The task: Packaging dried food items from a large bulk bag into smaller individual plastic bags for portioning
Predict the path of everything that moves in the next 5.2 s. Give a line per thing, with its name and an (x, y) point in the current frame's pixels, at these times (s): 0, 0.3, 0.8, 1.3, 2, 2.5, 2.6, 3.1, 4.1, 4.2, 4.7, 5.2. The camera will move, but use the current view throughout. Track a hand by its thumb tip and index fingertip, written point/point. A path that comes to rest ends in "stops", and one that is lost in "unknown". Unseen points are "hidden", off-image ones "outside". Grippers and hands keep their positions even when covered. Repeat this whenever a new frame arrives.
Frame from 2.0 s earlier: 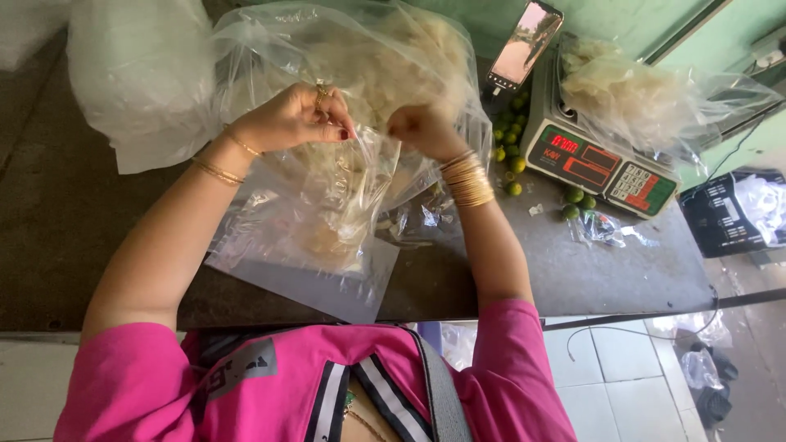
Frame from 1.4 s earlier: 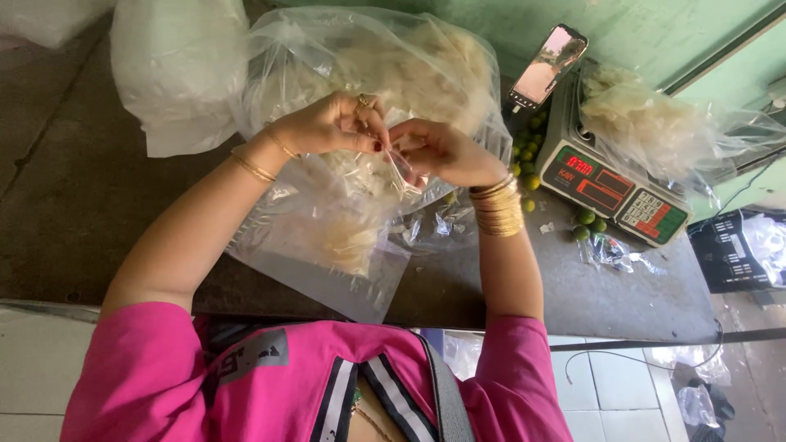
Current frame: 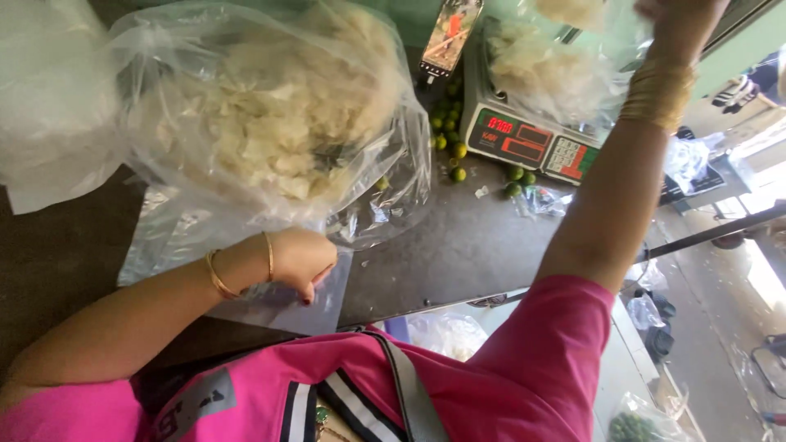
small clear plastic bag: (577, 15) (556, 62) (556, 62) (556, 62) hidden hidden hidden hidden hidden hidden hidden hidden
small clear plastic bag: (276, 295) (276, 295) (276, 295) (277, 294) (242, 199) (247, 219) (239, 234) (206, 274) (195, 242) (210, 233) (254, 210) (266, 222)
handful of pale dried food pieces: hidden hidden hidden hidden hidden hidden hidden hidden (292, 117) (318, 105) (311, 99) (293, 167)
left hand: (307, 302)/(304, 287) (310, 313)/(303, 283) (319, 314)/(305, 287) (315, 287)/(312, 291) (236, 126)/(242, 118) (245, 143)/(231, 135) (247, 166)/(230, 163) (168, 247)/(169, 246) (211, 154)/(223, 156) (230, 152)/(242, 149) (256, 125)/(256, 112) (270, 161)/(276, 152)
right hand: outside (627, 46)/(615, 39) (640, 16)/(609, 46) (707, 12)/(674, 30) (279, 144)/(278, 134) (292, 146)/(293, 138) (301, 166)/(308, 166) (320, 130)/(309, 145) (271, 132)/(266, 109) (310, 121)/(313, 99) (304, 126)/(285, 120) (301, 157)/(311, 147)

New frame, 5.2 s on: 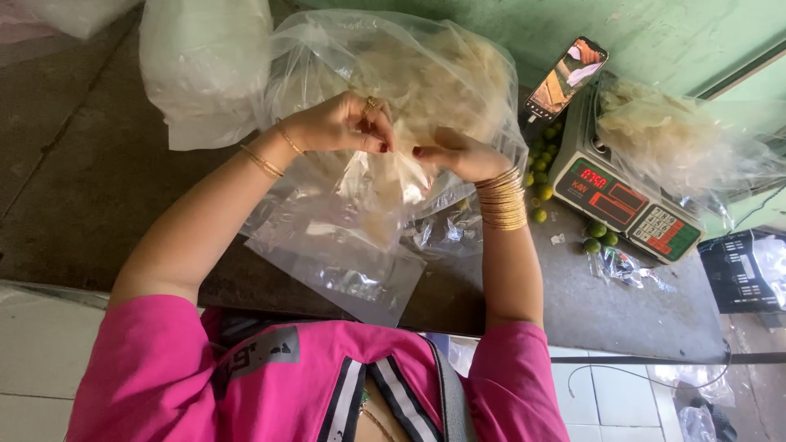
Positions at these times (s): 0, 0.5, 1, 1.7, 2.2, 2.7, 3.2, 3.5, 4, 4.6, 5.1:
small clear plastic bag: (372, 206) (375, 211) (376, 209) (378, 209) (371, 208) (365, 216) (613, 178) (711, 123) (691, 129) (691, 129) (684, 126)
handful of pale dried food pieces: (399, 166) (377, 226) (376, 230) (376, 232) (369, 229) (364, 228) (589, 198) hidden hidden hidden hidden
left hand: (390, 155)/(398, 148) (390, 158)/(399, 151) (387, 161)/(395, 157) (385, 156)/(391, 157) (383, 155)/(386, 151) (387, 162)/(398, 154) (401, 244)/(403, 237) (385, 290)/(391, 270) (390, 308)/(391, 277) (399, 285)/(395, 283) (395, 280)/(390, 279)
right hand: (411, 158)/(417, 152) (402, 130)/(396, 162) (396, 163)/(392, 145) (449, 123)/(438, 117) (400, 145)/(404, 143) (395, 212)/(397, 210) (685, 124)/(667, 104) outside outside/(761, 146) outside/(771, 151) (693, 147)/(692, 129)

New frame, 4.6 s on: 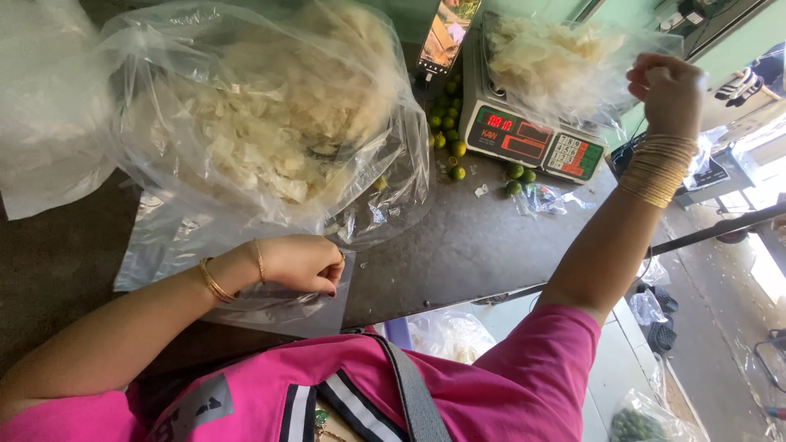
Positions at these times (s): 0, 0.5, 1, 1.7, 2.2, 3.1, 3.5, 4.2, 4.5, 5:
small clear plastic bag: (280, 302) (272, 305) (271, 304) (249, 279) (221, 210) (226, 282) (234, 285) (166, 294) (186, 285) (168, 304)
left hand: (331, 291)/(326, 289) (324, 287)/(320, 287) (329, 306)/(319, 284) (295, 228)/(303, 239) (224, 127)/(244, 134) (237, 211)/(218, 207) (177, 236)/(195, 237) (168, 257)/(185, 258) (181, 255)/(197, 259) (184, 257)/(197, 262)
right hand: (656, 71)/(636, 63) (576, 72)/(572, 54) (622, 69)/(602, 62) (344, 142)/(321, 139) (267, 156)/(268, 144) (311, 226)/(327, 225) (333, 131)/(320, 105) (345, 117)/(306, 87) (321, 120)/(306, 86) (303, 130)/(302, 91)

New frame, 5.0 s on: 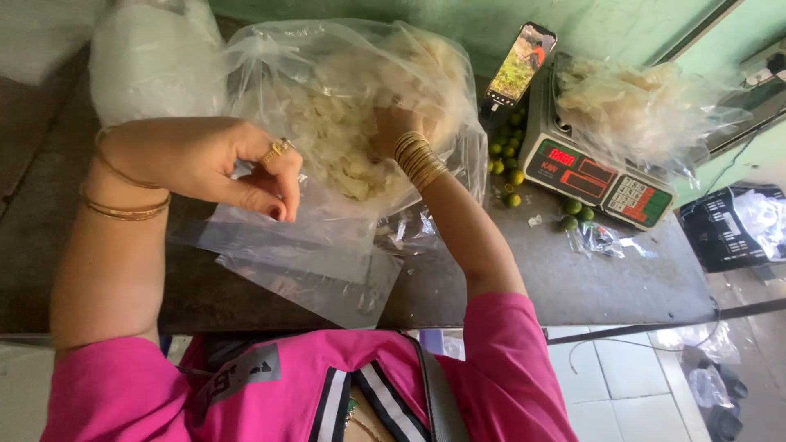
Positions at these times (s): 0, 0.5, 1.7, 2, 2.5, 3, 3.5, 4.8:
small clear plastic bag: (282, 236) (276, 237) (272, 237) (266, 237) (266, 239) (255, 242) stops
left hand: (279, 218)/(287, 224) (272, 216)/(281, 223) (277, 215)/(286, 220) (271, 211)/(279, 219) (273, 211)/(281, 219) (267, 214)/(275, 219) (264, 206)/(274, 216) (271, 209)/(279, 215)
right hand: (372, 140)/(378, 106) (386, 115)/(374, 89) (379, 96)/(380, 86) (384, 102)/(388, 113) (365, 145)/(384, 129) (372, 104)/(369, 105) (378, 139)/(378, 133) (396, 135)/(391, 123)

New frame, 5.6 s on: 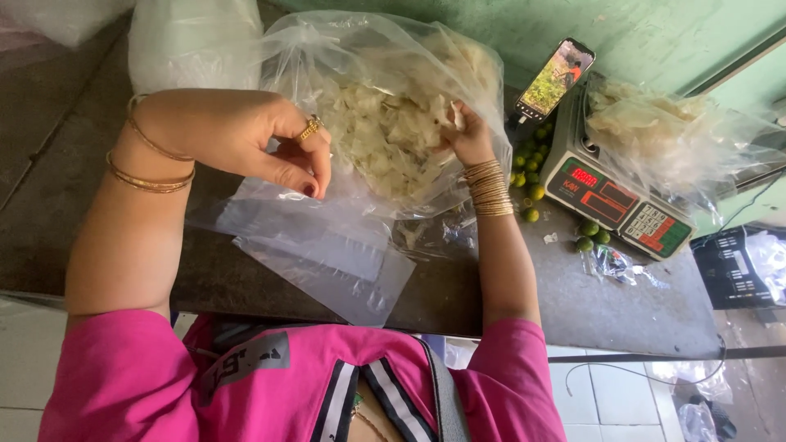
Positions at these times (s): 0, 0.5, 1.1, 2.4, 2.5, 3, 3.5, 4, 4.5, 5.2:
small clear plastic bag: (297, 223) (301, 222) (307, 221) (358, 181) (356, 179) (351, 206) (356, 203) (356, 212) (361, 209) (354, 208)
handful of pale dried food pieces: (447, 117) (449, 121) (396, 164) (390, 92) (379, 95) (371, 184) (362, 194) (362, 230) stops
left hand: (312, 194)/(316, 201) (313, 194)/(315, 202) (323, 184)/(330, 186) (380, 137)/(386, 128) (377, 124)/(381, 110) (373, 155)/(379, 148) (377, 156)/(384, 151) (363, 155)/(371, 152) (363, 150)/(371, 153) (365, 145)/(373, 142)
right hand: (440, 128)/(446, 119) (440, 118)/(428, 110) (385, 192)/(377, 140) (407, 112)/(429, 84) (391, 117)/(411, 85) (392, 171)/(369, 143) (398, 130)/(379, 132) (423, 147)/(390, 147) (383, 185)/(383, 164) (415, 123)/(418, 132)

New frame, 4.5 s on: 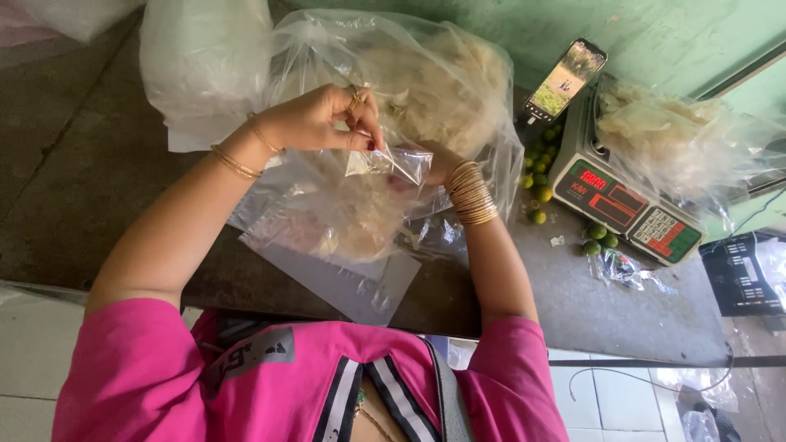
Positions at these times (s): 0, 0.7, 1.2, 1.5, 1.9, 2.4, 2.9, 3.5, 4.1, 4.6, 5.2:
small clear plastic bag: (368, 206) (362, 205) (369, 208) (378, 212) (585, 207) (688, 121) (681, 127) stops
handful of pale dried food pieces: (366, 231) (366, 229) (366, 229) (389, 224) (569, 231) hidden hidden hidden hidden hidden hidden
left hand: (373, 147)/(380, 150) (375, 142)/(384, 139) (379, 155)/(388, 152) (385, 146)/(406, 100) (389, 154)/(413, 123) (387, 179)/(411, 166) (367, 289)/(367, 275) (369, 300)/(370, 275) (375, 300)/(372, 278) stops
right hand: (390, 183)/(391, 161) (426, 120)/(429, 130) (415, 155)/(417, 171) (406, 202)/(405, 203) (656, 132)/(644, 132) (778, 133)/(771, 115) outside outside (413, 195)/(396, 144) (405, 181)/(401, 168) (472, 138)/(470, 132)

